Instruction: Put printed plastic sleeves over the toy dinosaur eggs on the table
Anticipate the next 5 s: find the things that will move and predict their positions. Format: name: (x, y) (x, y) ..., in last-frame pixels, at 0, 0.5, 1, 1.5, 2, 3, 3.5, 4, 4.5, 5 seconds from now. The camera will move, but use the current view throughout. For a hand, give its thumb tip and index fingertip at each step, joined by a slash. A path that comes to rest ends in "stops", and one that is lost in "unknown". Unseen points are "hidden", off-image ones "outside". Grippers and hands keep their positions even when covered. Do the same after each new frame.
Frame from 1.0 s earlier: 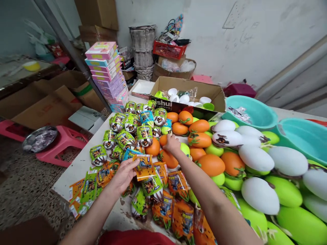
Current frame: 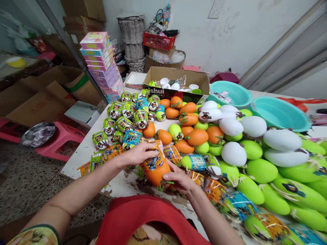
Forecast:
orange printed sleeve: (154, 159) (162, 169) (159, 183) (157, 181) (156, 176) (163, 122) (162, 124) stops
orange dinosaur egg: (156, 169) (163, 183) (159, 191) (157, 186) (156, 181) (164, 123) stops
green printed sleeve: (97, 162) (97, 162) (97, 162) (97, 162) (97, 162) (94, 166) (93, 168) (85, 168) (145, 171) (165, 165)
left hand: (160, 152)/(162, 152) (161, 178)/(165, 167) (156, 193)/(163, 179) (154, 198)/(159, 176) (153, 191)/(158, 176) (93, 158)/(90, 163) (92, 164)/(90, 166) (83, 165)/(86, 167) (144, 155)/(143, 160) (165, 158)/(167, 157)
right hand: (165, 176)/(156, 158) (169, 191)/(166, 169) (163, 198)/(159, 183) (159, 194)/(158, 180) (159, 186)/(156, 177) (163, 123)/(168, 123) unknown

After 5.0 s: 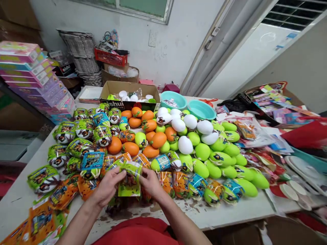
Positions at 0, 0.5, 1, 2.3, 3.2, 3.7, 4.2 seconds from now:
green printed sleeve: (130, 179) (124, 163) (114, 161) (110, 187) (118, 189) (117, 202) (118, 188)
white dinosaur egg: (164, 119) (163, 119) (164, 119) (124, 195) (123, 204) (122, 206) (124, 198)
left hand: (128, 171)/(131, 169) (123, 163)/(122, 156) (111, 161)/(111, 160) (117, 176)/(117, 182) (119, 203)/(125, 181) (112, 224)/(123, 198) (117, 197)/(123, 186)

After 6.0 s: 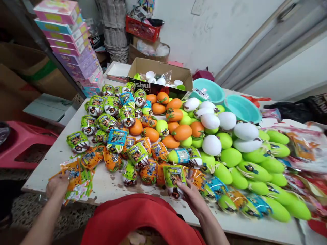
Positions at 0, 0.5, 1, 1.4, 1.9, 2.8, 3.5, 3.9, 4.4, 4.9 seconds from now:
green printed sleeve: (174, 176) (161, 158) stops
white dinosaur egg: (175, 183) (163, 163) stops
orange printed sleeve: (72, 173) (57, 171) (147, 167) (149, 161) (141, 157) (122, 138) (136, 155) (140, 163) (145, 163) (142, 174)
orange dinosaur egg: (150, 134) (150, 134) (150, 134) (150, 134) (150, 134) hidden (149, 160) (144, 170) (147, 174) (144, 187)
left hand: (70, 172)/(65, 179) (56, 167)/(55, 170) (140, 158)/(141, 161) (141, 155)/(138, 161) (136, 148)/(138, 146) (119, 138)/(119, 135) (135, 148)/(137, 148) (142, 155)/(145, 155) (134, 154)/(137, 147) (141, 186)/(147, 167)
right hand: (178, 180)/(175, 176) (164, 162)/(165, 155) (146, 166)/(142, 164) (154, 157)/(154, 160) (150, 156)/(150, 158) unknown

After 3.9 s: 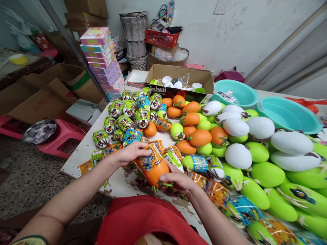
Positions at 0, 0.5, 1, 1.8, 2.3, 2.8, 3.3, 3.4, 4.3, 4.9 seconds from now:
orange printed sleeve: (151, 160) (156, 161) (152, 171) (157, 182) (176, 135) (163, 136) stops
orange dinosaur egg: (155, 169) (158, 174) (154, 185) (157, 183) (177, 137) (164, 137) stops
green printed sleeve: (97, 159) (97, 159) (97, 159) (97, 159) (97, 159) (95, 164) (95, 165) (90, 168) (152, 149) (168, 159)
left hand: (154, 153)/(157, 154) (146, 152)/(150, 146) (151, 183)/(158, 167) (151, 196)/(157, 177) (107, 149)/(109, 150) (94, 162)/(92, 167) (92, 162)/(90, 166) (88, 163)/(88, 167) (146, 145)/(144, 151) (163, 151)/(159, 156)
right hand: (162, 176)/(155, 159) (164, 181)/(157, 162) (162, 185)/(155, 167) (161, 198)/(157, 184) (174, 145)/(175, 144) (163, 139)/(167, 136) (163, 140)/(170, 132) (165, 137)/(172, 130) (162, 152)/(160, 155) (167, 160)/(165, 159)

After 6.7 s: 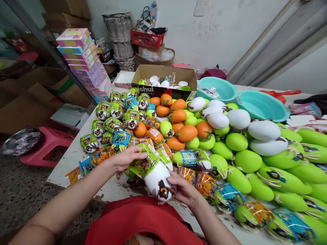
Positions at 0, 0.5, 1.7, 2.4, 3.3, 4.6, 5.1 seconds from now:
green printed sleeve: (146, 159) (145, 168) (143, 184) (156, 144) hidden (149, 111) (149, 111)
white dinosaur egg: (159, 181) (149, 179) (145, 184) (158, 152) hidden (149, 114) (149, 114)
orange dinosaur egg: (177, 116) (177, 116) (177, 116) (177, 116) (177, 116) (155, 151) (160, 156)
left hand: (149, 155)/(152, 156) (153, 159)/(152, 164) (137, 199)/(146, 179) (133, 160)/(136, 154) (84, 158)/(85, 159) (134, 154)/(132, 136) (81, 162)/(81, 168)
right hand: (168, 179)/(157, 167) (154, 183)/(148, 161) (145, 196)/(144, 182) (156, 150)/(155, 143) unknown

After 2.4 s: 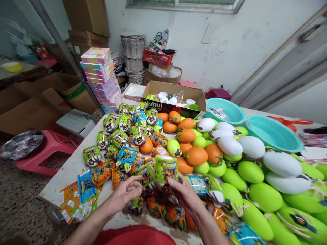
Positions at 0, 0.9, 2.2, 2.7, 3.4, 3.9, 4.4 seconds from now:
green printed sleeve: (166, 169) hidden (157, 126) stops
white dinosaur egg: (166, 177) hidden (156, 130) stops
orange dinosaur egg: (185, 135) (185, 135) (159, 171) (164, 176) (171, 183) (168, 187) (163, 190)
blue printed sleeve: (86, 185) (86, 185) (86, 185) (81, 187) (84, 187) (73, 190) (116, 187)
left hand: (142, 188)/(144, 178) (86, 174)/(86, 175) (145, 183)/(141, 157) (80, 177)/(79, 184) (82, 184)/(79, 185) (69, 185)/(69, 190) (107, 177)/(105, 186)

